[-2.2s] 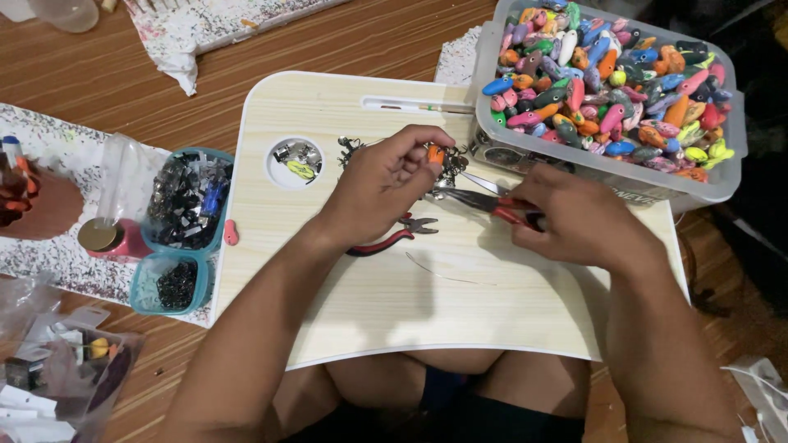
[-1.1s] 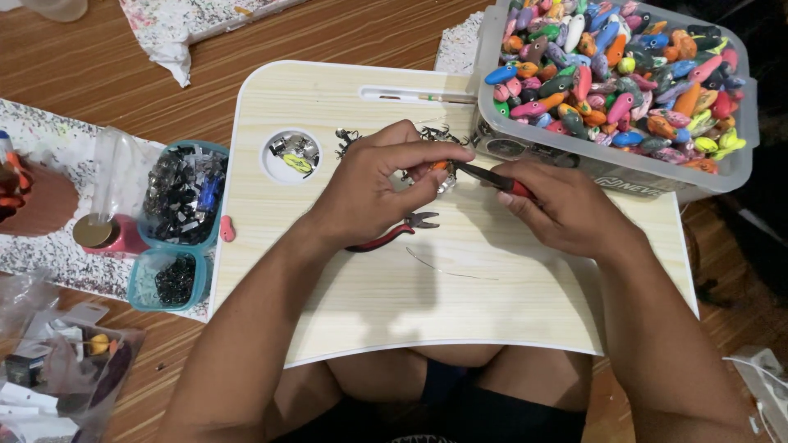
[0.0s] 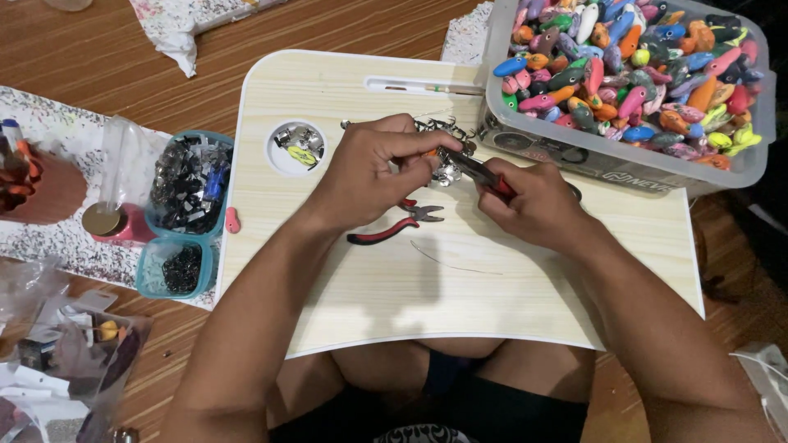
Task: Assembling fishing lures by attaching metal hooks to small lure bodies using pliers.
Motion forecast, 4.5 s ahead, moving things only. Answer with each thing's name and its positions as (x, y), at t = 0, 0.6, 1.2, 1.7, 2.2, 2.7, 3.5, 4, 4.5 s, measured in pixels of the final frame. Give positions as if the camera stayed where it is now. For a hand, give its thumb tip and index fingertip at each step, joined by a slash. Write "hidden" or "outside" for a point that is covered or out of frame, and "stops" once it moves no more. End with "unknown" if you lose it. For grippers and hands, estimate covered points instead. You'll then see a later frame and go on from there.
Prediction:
small orange fishing lure: (430, 155) (396, 125) (399, 114) (436, 128) (454, 144) (454, 144) (446, 132) (414, 104) (407, 96)
red-handled needle-nose pliers: (490, 180) (485, 180) (446, 214) (451, 212) (451, 212) (451, 212) (451, 211) (466, 200) (443, 188)
left hand: (432, 168)/(455, 145) (394, 135)/(415, 112) (402, 121)/(404, 108) (428, 125)/(445, 114) (451, 154)/(465, 131) (444, 145)/(460, 118) (442, 134)/(451, 103) (407, 103)/(410, 74) (397, 89)/(403, 66)
right hand: (484, 192)/(487, 191) (493, 197)/(478, 170) (458, 228)/(448, 206) (473, 174)/(470, 148) (479, 156)/(475, 152) (463, 169)/(464, 158) (467, 208)/(473, 181) (496, 223)/(489, 203) (449, 206)/(419, 201)

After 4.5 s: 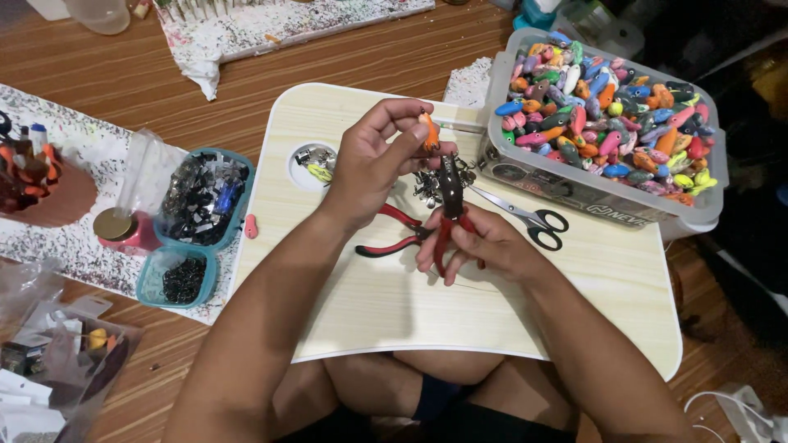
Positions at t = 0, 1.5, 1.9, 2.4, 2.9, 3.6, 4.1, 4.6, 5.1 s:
small orange fishing lure: (430, 132) (455, 160) (448, 169) (452, 160) (456, 164) (448, 157) (418, 122) (434, 137) (473, 177)
red-handled needle-nose pliers: (453, 212) (467, 223) (463, 230) (461, 223) (465, 223) (460, 218) (447, 233) (442, 238) (449, 238)
left hand: (423, 125)/(428, 107) (444, 153)/(465, 151) (443, 158)/(459, 164) (443, 156)/(461, 155) (445, 158)/(465, 156) (440, 150)/(458, 146) (410, 126)/(428, 107) (427, 136)/(447, 119) (471, 189)/(479, 169)
right hand: (456, 228)/(428, 224) (439, 257)/(439, 246) (438, 269)/(441, 263) (433, 252)/(431, 241) (433, 254)/(432, 236) (434, 249)/(425, 232) (455, 245)/(450, 226) (449, 257)/(446, 229) (477, 198)/(480, 192)

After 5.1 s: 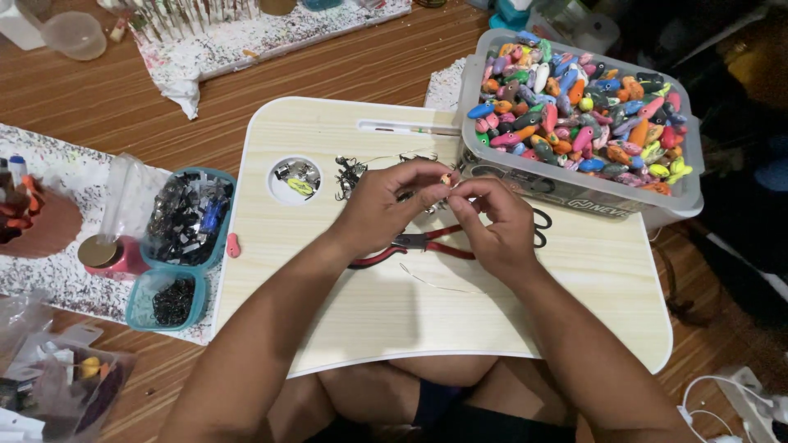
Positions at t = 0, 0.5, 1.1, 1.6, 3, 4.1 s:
small orange fishing lure: (447, 181) (443, 194) (438, 210) (437, 206) (449, 192) (451, 192)
left hand: (444, 193)/(451, 172) (443, 188)/(450, 163) (440, 196)/(446, 193) (437, 189)/(430, 203) (448, 201)/(456, 182) (447, 202)/(458, 178)
right hand: (453, 201)/(456, 195) (464, 202)/(460, 201) (452, 215)/(451, 202) (450, 217)/(451, 199) (466, 203)/(468, 183) (467, 205)/(472, 185)

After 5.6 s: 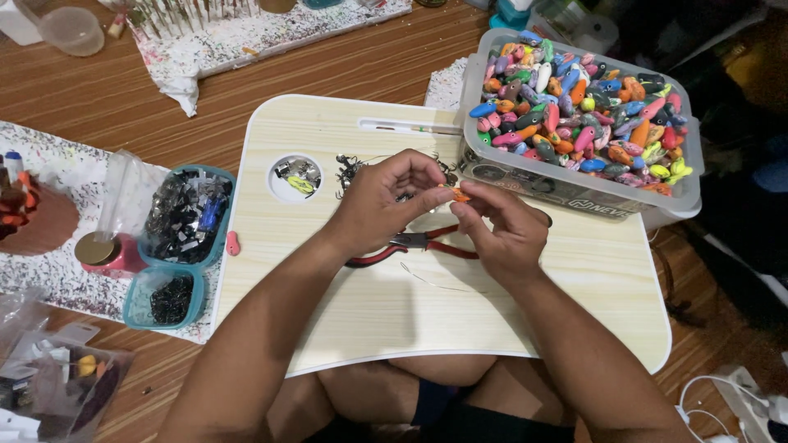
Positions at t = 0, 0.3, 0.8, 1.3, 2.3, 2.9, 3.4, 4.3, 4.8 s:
small orange fishing lure: (457, 194) (457, 196) (456, 194) (453, 191) (449, 188) (433, 168) (431, 168) (423, 156) (435, 176)
red-handled needle-nose pliers: (425, 240) (425, 240) (425, 240) (425, 240) (425, 240) (425, 240) (426, 241) (494, 200) (490, 210)
left hand: (444, 197)/(441, 179) (445, 196)/(442, 181) (444, 195)/(441, 178) (441, 193)/(439, 175) (438, 188)/(438, 169) (419, 158)/(429, 138) (440, 199)/(435, 140) (435, 188)/(427, 131) (439, 205)/(439, 151)
right hand: (456, 206)/(467, 183) (453, 207)/(464, 183) (458, 207)/(469, 187) (457, 205)/(467, 181) (450, 212)/(462, 179) (439, 214)/(452, 193) (451, 258)/(446, 225) (484, 221)/(504, 226) (489, 225)/(478, 205)

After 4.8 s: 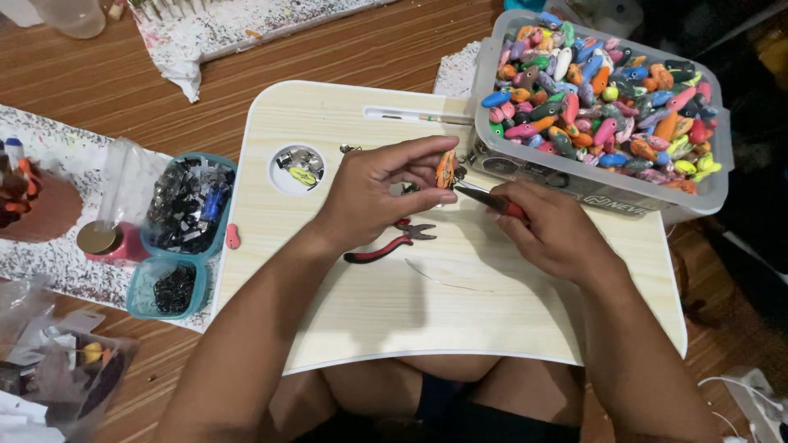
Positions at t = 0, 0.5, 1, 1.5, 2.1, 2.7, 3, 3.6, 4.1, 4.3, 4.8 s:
small orange fishing lure: (446, 170) (447, 184) (452, 186) (476, 227) (476, 222) (450, 192) (453, 196) (450, 197) (454, 196) (461, 193) (466, 203)
red-handled needle-nose pliers: (504, 206) (503, 208) (501, 214) (507, 240) (507, 232) (505, 216) (504, 216) (500, 218) (499, 220) (499, 223) (496, 231)
left hand: (449, 201)/(449, 142) (451, 208)/(457, 165) (452, 216)/(461, 183) (469, 259)/(487, 228) (471, 252)/(492, 224) (452, 215)/(466, 166) (461, 224)/(471, 174) (458, 227)/(471, 181) (461, 230)/(473, 178) (458, 227)/(468, 165) (460, 230)/(480, 177)
right hand: (501, 220)/(490, 199) (497, 222)/(487, 202) (497, 226)/(483, 207) (472, 255)/(502, 259) (478, 246)/(498, 246) (500, 226)/(483, 207) (500, 227)/(482, 209) (496, 231)/(481, 207) (495, 232)/(479, 213) (491, 234)/(481, 223) (474, 242)/(494, 248)

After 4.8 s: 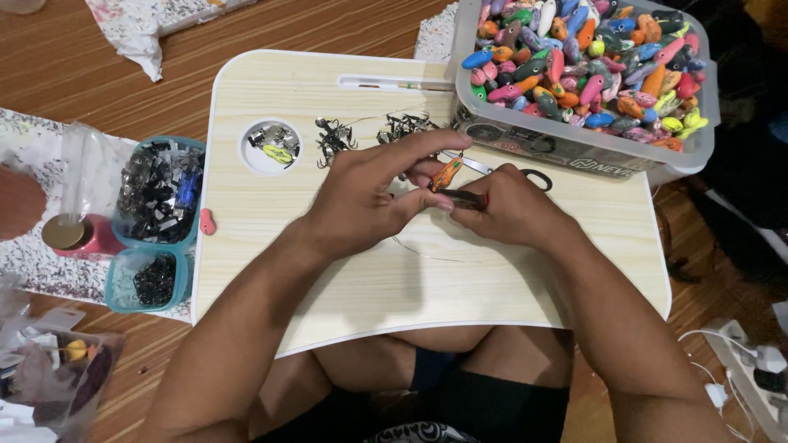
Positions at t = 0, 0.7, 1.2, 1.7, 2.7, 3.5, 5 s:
small orange fishing lure: (446, 174) (396, 115) (425, 143) (452, 172) stops
red-handled needle-nose pliers: (480, 202) (433, 201) (423, 207) stops
left hand: (441, 203)/(460, 144) (379, 113)/(401, 93) (423, 156)/(433, 133) (442, 186)/(455, 165) (442, 180)/(455, 157) (452, 186)/(462, 167) (448, 182)/(448, 155)
right hand: (459, 215)/(480, 220) (439, 220)/(443, 196) (436, 199)/(437, 177) (463, 176)/(463, 168) (464, 178)/(464, 155) (475, 186)/(477, 164) (462, 190)/(468, 167)

